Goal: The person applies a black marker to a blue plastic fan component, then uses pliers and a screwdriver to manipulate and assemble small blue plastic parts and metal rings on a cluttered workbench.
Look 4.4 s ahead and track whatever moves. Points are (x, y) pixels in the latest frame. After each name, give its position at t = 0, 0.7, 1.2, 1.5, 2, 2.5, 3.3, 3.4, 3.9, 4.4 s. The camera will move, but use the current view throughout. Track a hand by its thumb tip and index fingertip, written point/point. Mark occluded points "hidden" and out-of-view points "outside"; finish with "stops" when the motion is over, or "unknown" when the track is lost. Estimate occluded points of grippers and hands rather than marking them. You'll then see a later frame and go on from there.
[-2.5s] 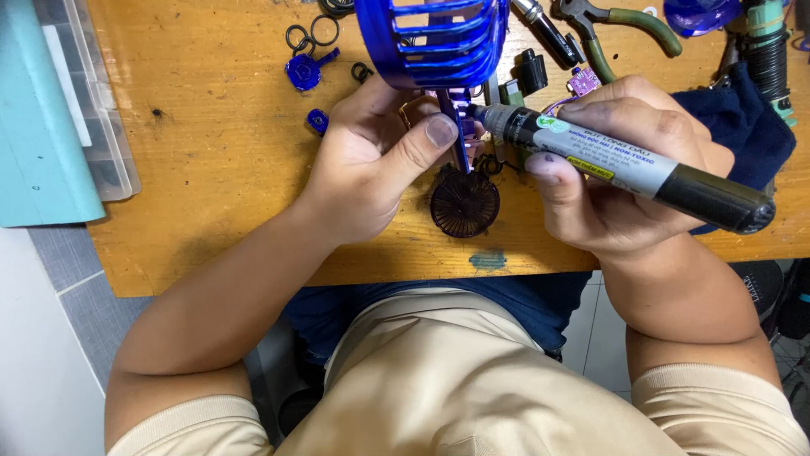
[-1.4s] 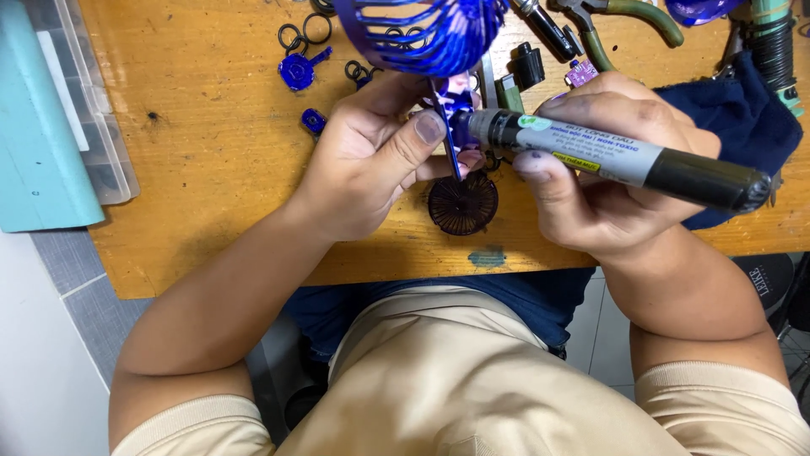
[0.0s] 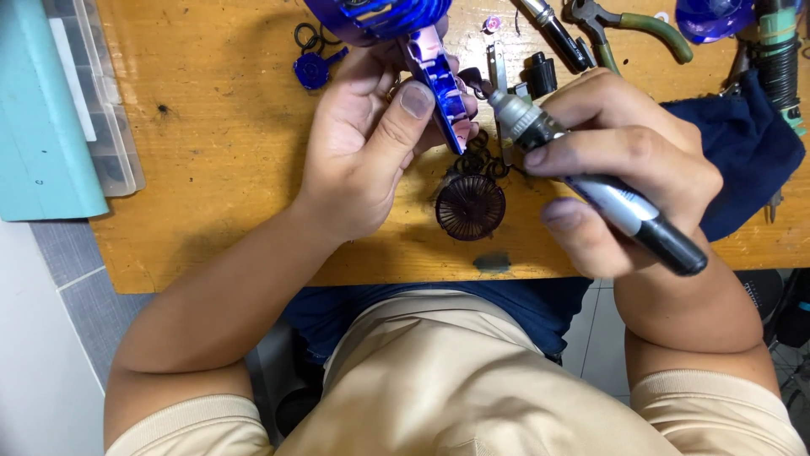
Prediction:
blue fan housing with handle: (402, 32) (406, 44) (415, 52) (402, 58) (393, 57) (389, 58) (409, 20) (409, 24) (411, 24) (413, 31)
black and grey marker: (592, 184) (556, 188) (562, 196) (578, 199) (580, 199) (595, 198) (611, 204) (603, 210) (595, 217) (592, 212)
left hand: (424, 94)/(433, 31) (441, 110)/(441, 52) (445, 122)/(448, 79) (443, 124)/(462, 88) (433, 124)/(466, 60) (429, 126)/(468, 70) (436, 127)/(476, 72) stops
right hand: (557, 199)/(536, 157) (504, 172)/(533, 134) (504, 183)/(528, 139) (514, 198)/(532, 137) (523, 196)/(533, 144) (530, 202)/(539, 142) (550, 204)/(552, 149) (541, 205)/(549, 153) (536, 208)/(544, 158) (531, 205)/(537, 154)

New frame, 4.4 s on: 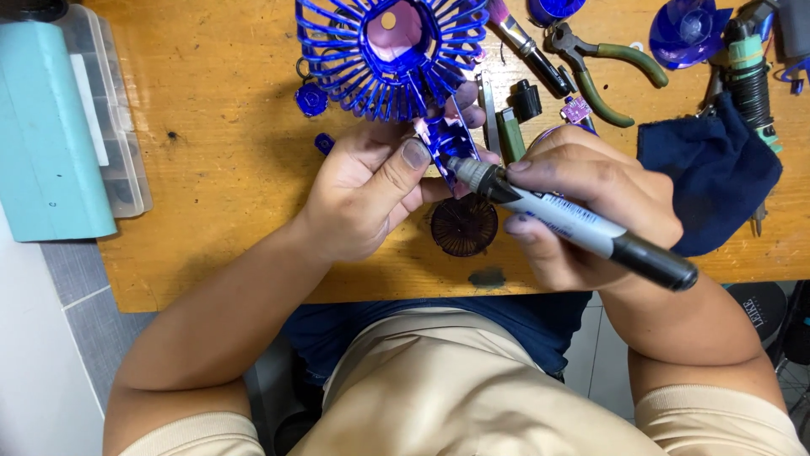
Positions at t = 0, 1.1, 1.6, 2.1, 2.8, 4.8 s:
blue fan housing with handle: (402, 63) (407, 68) (407, 68) (404, 62) (404, 67) outside
black and grey marker: (570, 224) (560, 233) (613, 172) (563, 222) (540, 229) hidden
left hand: (427, 149)/(466, 99) (429, 147)/(463, 98) (427, 147)/(460, 99) (427, 149)/(461, 111) (439, 148)/(447, 133) (396, 106)/(417, 67)
right hand: (513, 218)/(518, 172) (504, 223)/(513, 181) (578, 177)/(558, 141) (509, 215)/(515, 171) (493, 216)/(504, 177) unknown

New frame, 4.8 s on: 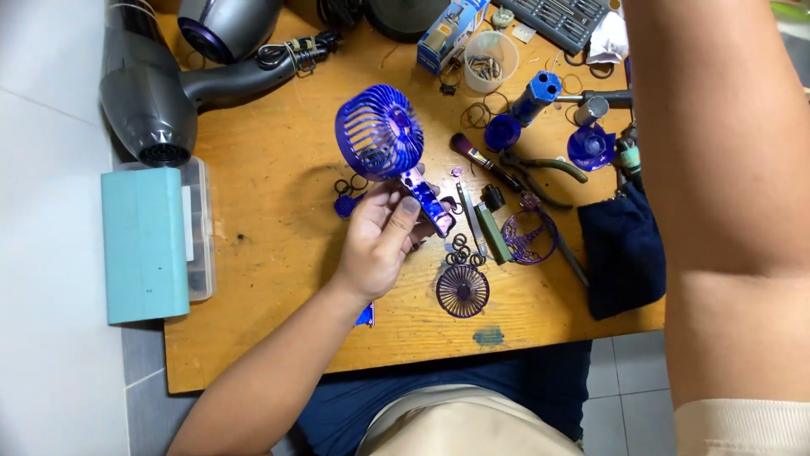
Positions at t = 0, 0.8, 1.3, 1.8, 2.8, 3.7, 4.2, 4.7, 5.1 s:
blue fan housing with handle: (390, 146) (384, 145) (376, 157) (384, 174) (389, 182) (394, 186) (390, 187) stops
black and grey marker: hidden (665, 39) (529, 265) (528, 265) (522, 264) (529, 273) (543, 261) stops
left hand: (411, 207)/(421, 183) (407, 201)/(419, 169) (412, 209)/(417, 175) (432, 215)/(446, 203) (438, 221)/(450, 206) (430, 230)/(443, 196) (428, 229)/(444, 198) stops

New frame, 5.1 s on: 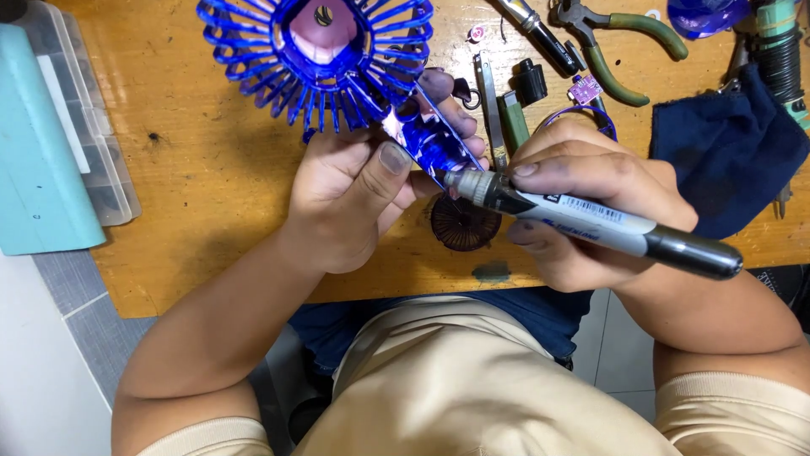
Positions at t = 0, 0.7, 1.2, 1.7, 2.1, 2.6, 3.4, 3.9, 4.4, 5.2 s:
blue fan housing with handle: (339, 63) (331, 56) (336, 60) (338, 63) (342, 70) (346, 64) (355, 73) (375, 61) (462, 78) (474, 83)
black and grey marker: (591, 222) (599, 225) (605, 205) (630, 224) (576, 237) (569, 237) (558, 236) (644, 201) (584, 219) (549, 231)
left hand: (403, 151)/(439, 88) (397, 141)/(434, 78) (396, 149)/(436, 79) (397, 145)/(431, 73) (408, 147)/(433, 74) (412, 146)/(436, 78) (421, 137)/(440, 103) (382, 120)/(414, 54) (403, 127)/(458, 105) (417, 140)/(471, 105)
right hand: (514, 221)/(529, 177) (517, 214)/(535, 174) (536, 210)/(535, 166) (557, 214)/(570, 172) (510, 219)/(521, 183) (491, 224)/(516, 184) (492, 212)/(517, 177) (591, 199)/(592, 163) (509, 223)/(537, 178) (474, 232)/(500, 196)

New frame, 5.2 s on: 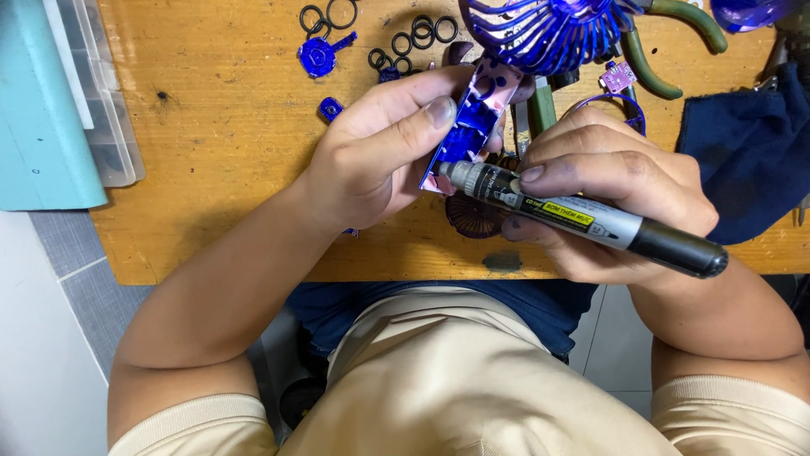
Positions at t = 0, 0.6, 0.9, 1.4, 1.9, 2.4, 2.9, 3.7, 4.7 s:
blue fan housing with handle: (513, 57) (507, 35) outside outside outside outside outside outside (429, 29)
black and grey marker: (582, 218) (656, 231) (765, 200) outside outside outside outside outside outside
left hand: (448, 113)/(503, 82) (460, 100)/(482, 43) (469, 94)/(470, 22) (450, 105)/(477, 58) (407, 74)/(464, 43) (421, 79)/(460, 80) (424, 54)/(446, 18) (405, 17)/outside (534, 48)/(558, 23)
right hand: (501, 215)/(533, 178) (565, 192)/(592, 172) (665, 164)/(717, 127) (793, 92)/outside (708, 88)/(774, 57) (703, 145)/(759, 102) (750, 136)/outside (711, 134)/(765, 79) (761, 51)/(747, 5)

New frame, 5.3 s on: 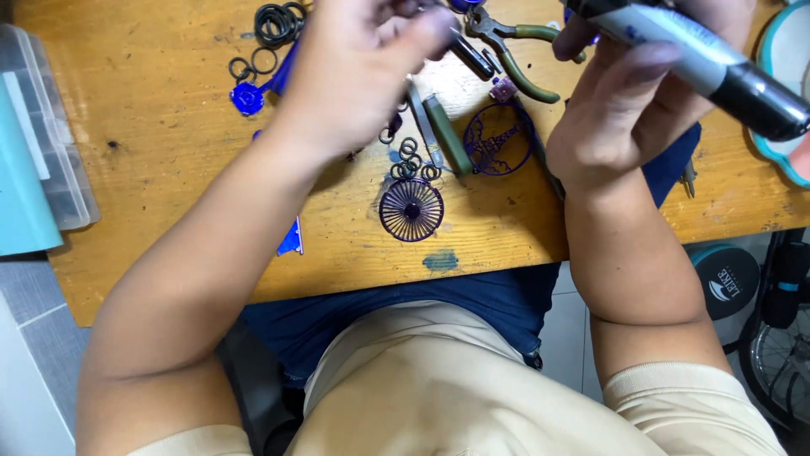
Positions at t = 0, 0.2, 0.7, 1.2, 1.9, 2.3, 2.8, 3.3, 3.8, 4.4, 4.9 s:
black and grey marker: (677, 53) (583, 97) (498, 125) (501, 140) (163, 72) (176, 98) stops
black marker cap: (405, 68) (383, 60) (388, 121) (393, 150) (136, 132) (161, 154) stops
blue rectangular cover: (291, 237) (291, 237) (291, 237) (291, 237) (291, 237) (291, 237) (343, 193) (329, 192) hidden hidden (364, 171)
small blue round cup: (466, 4) (466, 4) (466, 4) (466, 4) (466, 4) hidden hidden hidden (403, 170) (405, 189) (439, 83)
left hand: (447, 28)/(446, 9) (368, 56)/(387, 26) (389, 106)/(416, 124) (403, 115)/(427, 152) (160, 129)/(128, 121) (279, 191)/(232, 157) (343, 211)/(341, 174) (351, 193)/(333, 154) (427, 188)/(406, 128) (412, 194)/(426, 144) (372, 203)/(356, 157)
right hand: (649, 56)/outside (569, 112)/(544, 46) (482, 140)/(466, 93) (473, 159)/(454, 117) (474, 23)/(497, 8) (477, 8)/outside unknown

